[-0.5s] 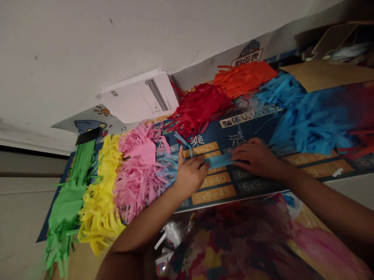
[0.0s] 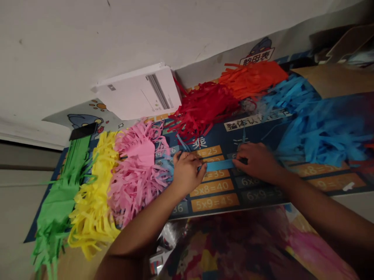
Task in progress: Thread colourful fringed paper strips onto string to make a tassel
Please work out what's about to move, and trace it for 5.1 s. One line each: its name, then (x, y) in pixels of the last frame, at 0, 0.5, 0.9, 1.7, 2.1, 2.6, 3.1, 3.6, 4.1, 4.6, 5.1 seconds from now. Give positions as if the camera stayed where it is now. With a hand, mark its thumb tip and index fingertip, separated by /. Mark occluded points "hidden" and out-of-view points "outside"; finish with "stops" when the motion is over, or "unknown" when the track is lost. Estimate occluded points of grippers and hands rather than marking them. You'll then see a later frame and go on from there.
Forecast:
blue fringed paper strip: (219, 165) (221, 164) (218, 163) (220, 164) (219, 164) (222, 164) (220, 167) (222, 169) (222, 169) (221, 168) (234, 192)
left hand: (206, 164)/(203, 168) (209, 169)/(212, 167) (211, 168)/(210, 165) (205, 164)/(203, 166) (206, 164)/(208, 163) (216, 166)/(215, 165) (210, 172)/(211, 172) (210, 174)/(207, 173) (207, 172)/(212, 171) (220, 177)/(218, 174) (220, 202)/(230, 206)
right hand: (234, 159)/(239, 162) (234, 161)/(231, 161) (225, 165)/(227, 163) (236, 161)/(238, 162) (236, 161)/(234, 162) (228, 159)/(227, 160) (234, 166)/(233, 168) (238, 166)/(238, 167) (237, 163)/(237, 163) (225, 170)/(225, 172) (231, 196)/(227, 196)

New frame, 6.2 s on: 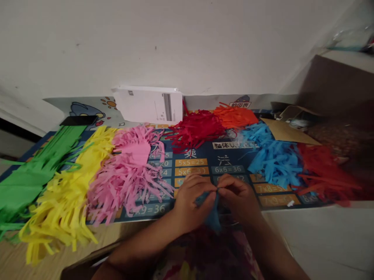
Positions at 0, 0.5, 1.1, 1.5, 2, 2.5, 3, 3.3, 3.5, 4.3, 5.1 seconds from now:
blue fringed paper strip: (212, 204) (198, 205) (198, 206) (203, 209) (206, 205) (214, 196) (213, 197) (211, 198) (211, 199) (223, 206) (236, 213)
left hand: (216, 191)/(218, 192) (202, 173)/(197, 178) (207, 182)/(201, 184) (213, 182)/(208, 186) (209, 183)/(210, 187) (215, 190)/(217, 194) (219, 198)/(217, 191) (218, 195)/(218, 196) (220, 200)/(218, 197) (224, 207)/(226, 207) (234, 212)/(233, 213)
right hand: (216, 191)/(217, 193) (238, 142)/(235, 141) (233, 151)/(229, 149) (215, 183)/(213, 181) (218, 184)/(216, 184) (220, 191)/(218, 191) (223, 192)/(220, 195) (221, 196)/(218, 196) (221, 197)/(218, 194) (227, 204)/(227, 204) (236, 213)/(233, 210)

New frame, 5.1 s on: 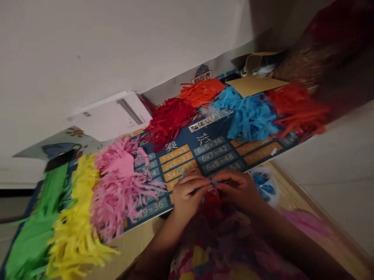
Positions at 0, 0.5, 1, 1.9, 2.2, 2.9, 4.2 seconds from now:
blue fringed paper strip: (213, 184) (211, 183) (206, 202) hidden hidden hidden (211, 192)
thin white string: hidden hidden hidden (260, 197) (267, 198) hidden (214, 179)
left hand: (210, 185)/(210, 185) (208, 183)/(211, 185) (225, 213)/(220, 210) (242, 209)/(241, 213) (230, 206)/(230, 210) (244, 209)/(243, 210) (208, 175)/(204, 173)
right hand: (213, 184)/(211, 183) (215, 179)/(211, 180) (248, 178)/(254, 187) (298, 175)/(301, 179) (356, 172)/(360, 177) (333, 168)/(332, 169) (220, 182)/(221, 188)

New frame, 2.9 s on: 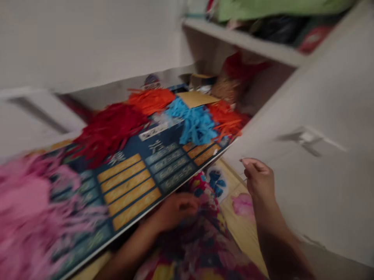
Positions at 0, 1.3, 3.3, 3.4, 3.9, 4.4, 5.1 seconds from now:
thin white string: hidden (174, 188) (213, 128) (209, 140) hidden hidden hidden
left hand: (196, 214)/(195, 215) (156, 188)/(155, 187) (186, 215)/(189, 205) unknown
right hand: (245, 162)/(246, 163) (169, 193)/(171, 199) (201, 72)/(203, 73) (186, 87)/(186, 87) (133, 116)/(133, 118) (128, 130)/(130, 131) (116, 121)/(118, 125)

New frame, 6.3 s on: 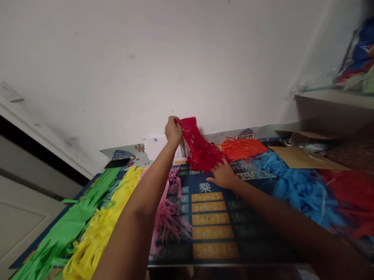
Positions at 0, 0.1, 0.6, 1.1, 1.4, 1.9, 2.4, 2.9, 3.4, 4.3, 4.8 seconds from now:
red fringed paper strip: (192, 134) (177, 124) (196, 172) (253, 211) (251, 215) (222, 218) (228, 215) (229, 215) (232, 213) (229, 211) (228, 211)
left hand: (174, 123)/(179, 118) (165, 113)/(171, 110) (184, 181)/(193, 171) (224, 222)/(230, 214) (241, 221)/(245, 215) (192, 219)/(200, 202) (215, 216)/(218, 214) (218, 208)/(216, 209) (220, 208)/(220, 206) (215, 215)/(218, 216) (214, 205)/(210, 210)
right hand: (206, 178)/(212, 172) (210, 175)/(214, 171) (180, 201)/(175, 182) unknown

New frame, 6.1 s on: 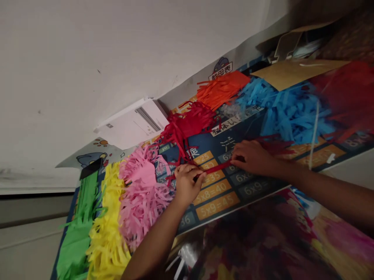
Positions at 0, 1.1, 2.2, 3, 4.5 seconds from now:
red fringed paper strip: (217, 167) (216, 170) (217, 172) (235, 207) (191, 207)
left hand: (204, 173)/(204, 175) (209, 174)/(213, 174) (212, 177)/(217, 175) (227, 201)/(229, 199) (187, 191)/(193, 191)
right hand: (231, 161)/(234, 162) (226, 166)/(225, 170) (226, 168)/(225, 170) (229, 202)/(234, 200) (228, 125)/(229, 127)

